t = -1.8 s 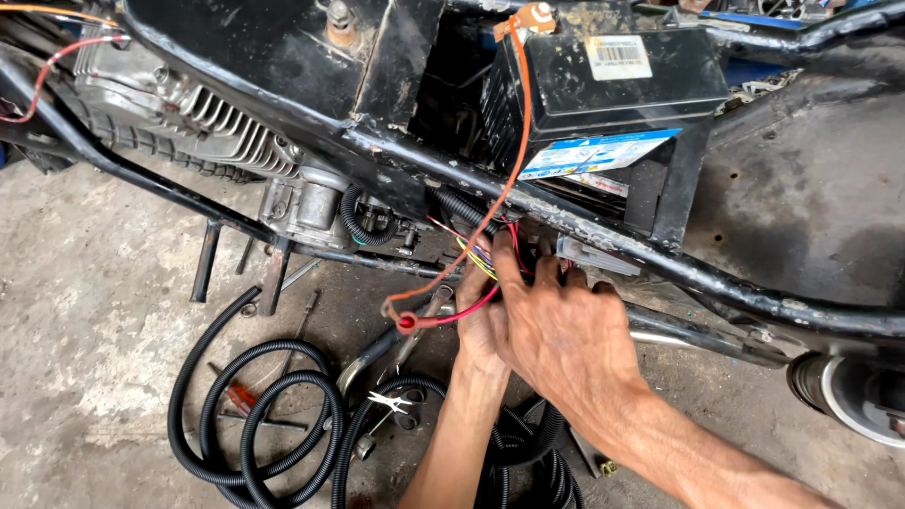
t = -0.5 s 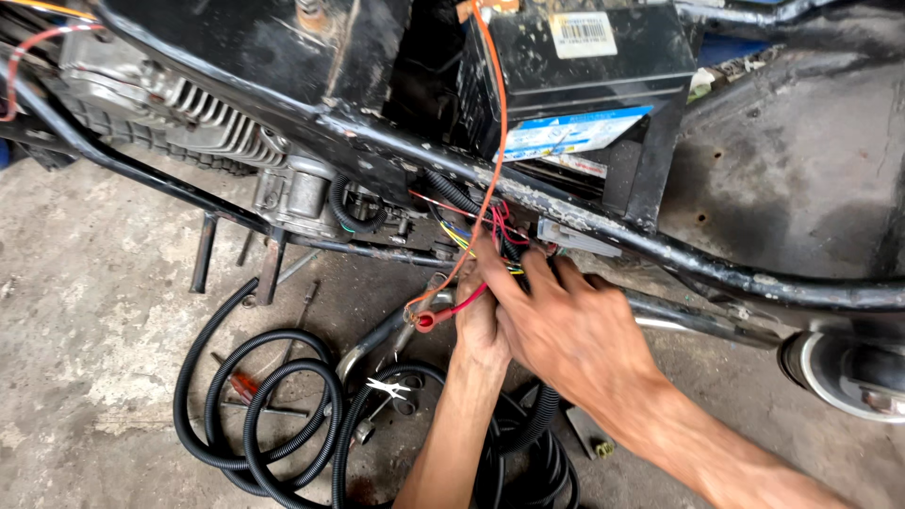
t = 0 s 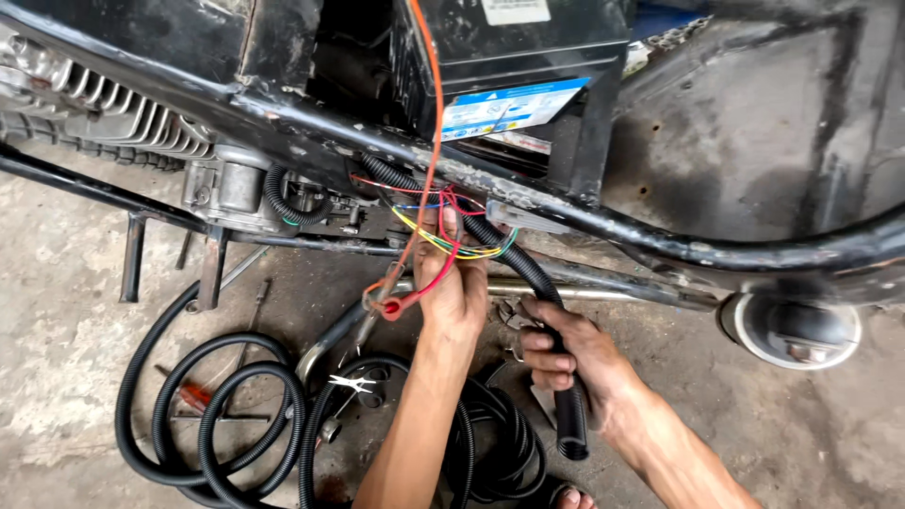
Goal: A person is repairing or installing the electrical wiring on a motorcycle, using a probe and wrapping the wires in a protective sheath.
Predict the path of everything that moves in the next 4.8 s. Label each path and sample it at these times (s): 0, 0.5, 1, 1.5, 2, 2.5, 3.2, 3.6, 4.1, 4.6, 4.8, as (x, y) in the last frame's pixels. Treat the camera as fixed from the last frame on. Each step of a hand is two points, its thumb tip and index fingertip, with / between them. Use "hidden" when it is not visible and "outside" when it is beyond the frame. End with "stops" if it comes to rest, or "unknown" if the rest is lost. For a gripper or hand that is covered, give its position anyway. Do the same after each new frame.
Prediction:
black corrugated wire sheath: (544, 294) (563, 310) (552, 299) (548, 281) (546, 264) (538, 304) (519, 296) (520, 294) (529, 259) (536, 261) (537, 259)
left hand: (450, 214)/(444, 211) (452, 218)/(442, 207) (376, 279)/(387, 260) (389, 207)/(400, 200) (403, 198)/(407, 198) (403, 199)/(408, 194) (404, 197)/(415, 191) (346, 222)/(357, 205) (367, 198)/(377, 195) (383, 196)/(394, 190) (377, 197)/(388, 190)
right hand: (528, 306)/(534, 315) (555, 294)/(550, 300) (519, 299)/(518, 244) (526, 290)/(523, 244) (492, 225)/(498, 262) (494, 251)/(497, 221) (488, 245)/(482, 225) (494, 265)/(493, 229) (501, 275)/(494, 231) (490, 261)/(480, 223) (488, 258)/(482, 232)

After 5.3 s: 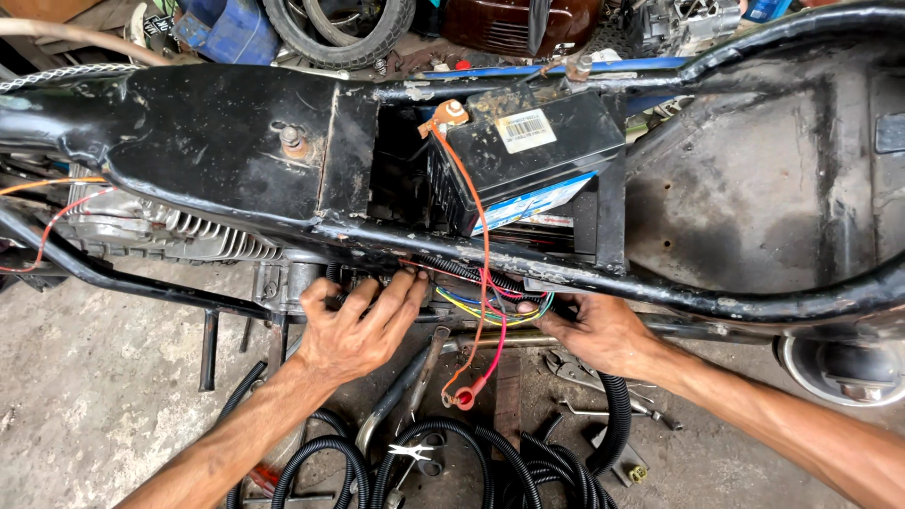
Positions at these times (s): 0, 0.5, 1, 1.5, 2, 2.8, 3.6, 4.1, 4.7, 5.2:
black corrugated wire sheath: (568, 314) (593, 324) (592, 321) (599, 327) (597, 323) (579, 326) (576, 331) (573, 319) (578, 355) (573, 363)
left hand: (404, 293)/(421, 281) (390, 292)/(410, 289) (397, 274)/(414, 270) (415, 285)/(421, 266) (422, 286)/(438, 283) (464, 315)/(468, 306) (467, 302)/(474, 298) (465, 291)/(468, 284) (457, 287)/(463, 282) (445, 295)/(462, 282)
right hand: (525, 306)/(525, 304) (559, 319)/(569, 322) (564, 323)/(563, 293) (565, 329)/(559, 299) (557, 321)/(554, 314) (549, 323)/(542, 293) (540, 322)/(542, 313) (530, 298)/(546, 332) (501, 268)/(532, 316) (495, 274)/(519, 317)

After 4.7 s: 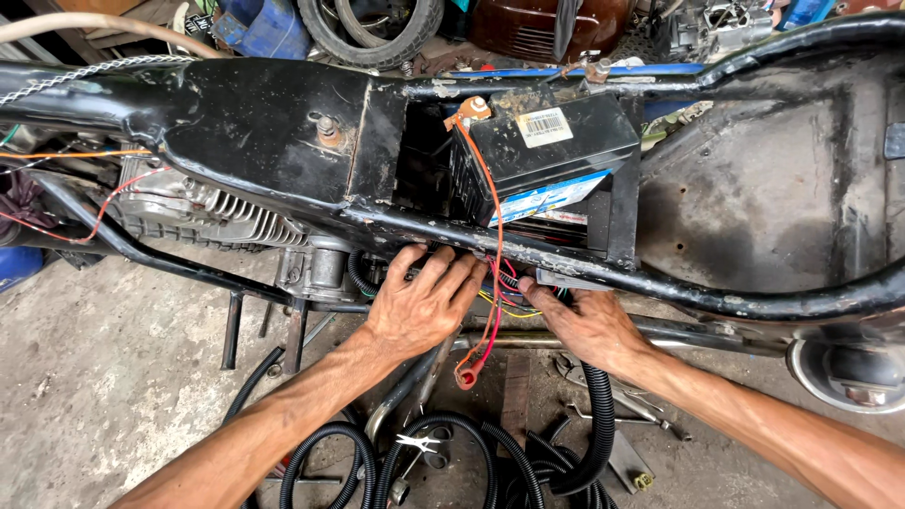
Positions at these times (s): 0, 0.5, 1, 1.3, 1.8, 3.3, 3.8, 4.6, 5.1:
black corrugated wire sheath: (585, 346) (581, 354) (576, 316) (575, 315) (583, 348) (567, 354) (559, 354) (547, 357) (548, 358)
left hand: (472, 275)/(479, 271) (460, 282)/(477, 271) (438, 259)/(445, 251) (424, 267)/(443, 253) (427, 264)/(440, 257) (468, 270)/(472, 269) (465, 273)/(473, 268) (468, 279)/(473, 276) (459, 268)/(468, 268)
right hand: (515, 259)/(543, 308) (509, 264)/(530, 309) (507, 261)/(536, 299) (511, 256)/(541, 308) (513, 269)/(540, 328) (509, 275)/(525, 307) (503, 277)/(531, 323) (491, 265)/(521, 309) (497, 271)/(529, 313)

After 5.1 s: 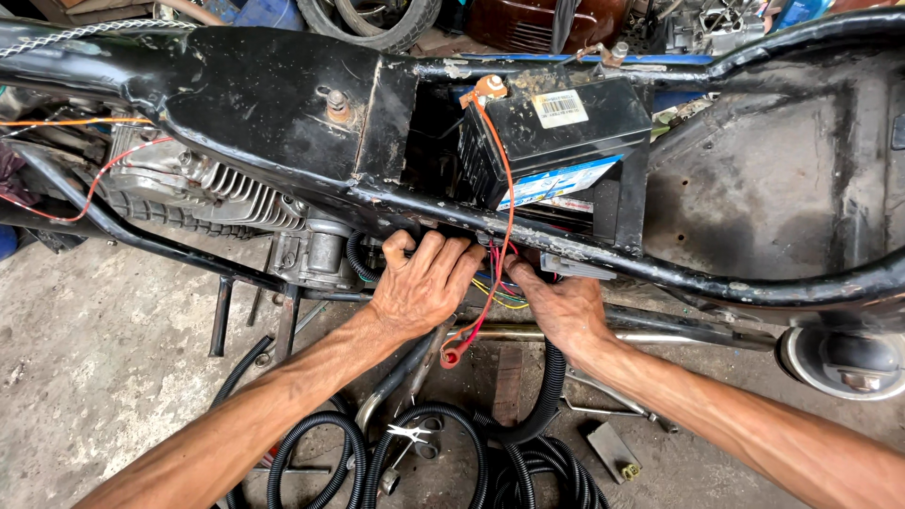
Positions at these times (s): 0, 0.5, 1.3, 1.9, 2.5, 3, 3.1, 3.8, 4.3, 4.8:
black corrugated wire sheath: (553, 345) (551, 338) (561, 340) (553, 329) (556, 336) (574, 332) (574, 334) (572, 317) (585, 305) (574, 312)
bundle of multicoloured wires: (502, 288) (506, 290) (507, 288) (509, 288) (506, 287) (509, 286) (508, 286) (517, 287) (534, 291) (536, 288)
left hand: (468, 252)/(476, 253) (476, 264)/(482, 259) (471, 257)/(480, 255) (466, 255)/(476, 258) (464, 256)/(477, 259) (462, 256)/(474, 257) (460, 255)/(473, 258) (469, 263)/(477, 257) (515, 285)/(510, 281) (509, 287)/(507, 281)
right hand: (504, 257)/(533, 301) (508, 268)/(527, 285) (509, 264)/(531, 293) (522, 273)/(527, 263) (526, 272)/(541, 284) (543, 278)/(543, 284) (546, 277)/(546, 276) (548, 309)/(560, 304) (554, 303)/(563, 323) (553, 285)/(560, 292)

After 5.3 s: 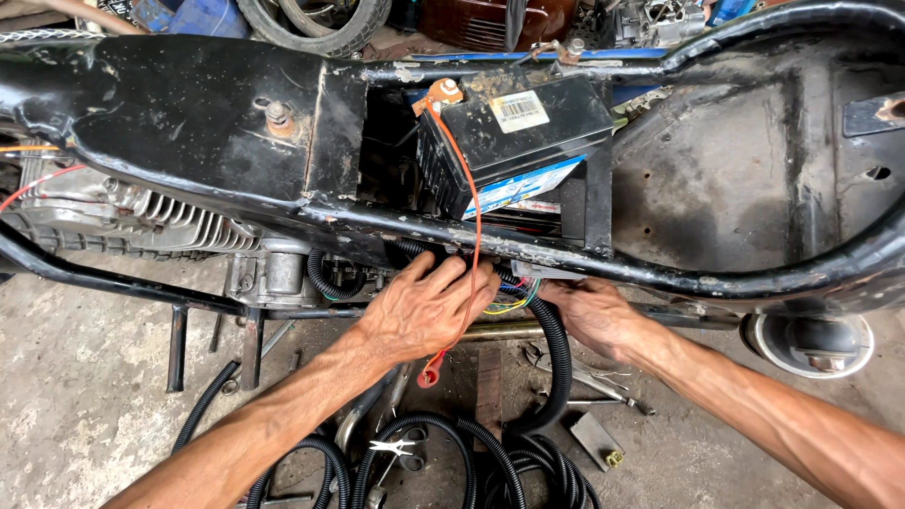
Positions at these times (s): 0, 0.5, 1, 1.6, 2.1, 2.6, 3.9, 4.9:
black corrugated wire sheath: (547, 317) (558, 330) (560, 307) (563, 306) (558, 304) (546, 338) (526, 327) (521, 328)
bundle of multicoloured wires: (512, 293) (513, 295) (515, 299) (510, 296) (500, 296) (477, 293) (478, 298) (478, 300)
left hand: (486, 294)/(486, 287) (480, 286)/(491, 279) (470, 299)/(479, 294) (473, 296)/(481, 286) (479, 287)/(477, 286) (436, 301)/(444, 287) (448, 271)/(439, 276) (452, 273)/(438, 274)
right hand: (532, 285)/(538, 291) (524, 282)/(527, 303) (502, 301)/(515, 310) (512, 300)/(519, 293) (510, 287)/(511, 272) (496, 272)/(515, 302) (459, 251)/(495, 292) (464, 261)/(485, 257)

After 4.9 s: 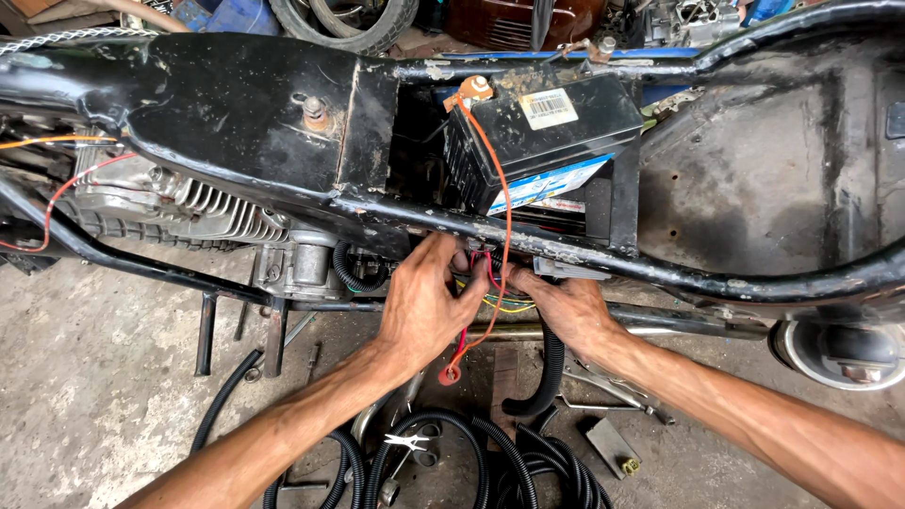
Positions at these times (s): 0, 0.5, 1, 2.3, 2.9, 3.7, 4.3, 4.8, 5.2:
black corrugated wire sheath: (546, 322) (556, 317) (564, 320) (589, 302) (590, 303) (589, 303) (593, 329) (608, 342) (608, 328)
bundle of multicoloured wires: (502, 294) (507, 292) (514, 291) (536, 292) (533, 293) (503, 293) stops
left hand: (478, 266)/(465, 266) (478, 264)/(473, 256) (477, 256)/(465, 261) (510, 300)/(507, 289) (495, 295)/(504, 287) (428, 314)/(439, 302) (554, 314)/(550, 307) (565, 298)/(541, 281) (572, 294)/(550, 292)
right hand: (491, 255)/(511, 252) (479, 241)/(504, 255) (535, 325)/(542, 301) (531, 295)/(530, 295) (543, 290)/(551, 288) (562, 300)/(555, 296) (572, 303)/(559, 286) (566, 311)/(566, 290) (580, 305)/(587, 280)

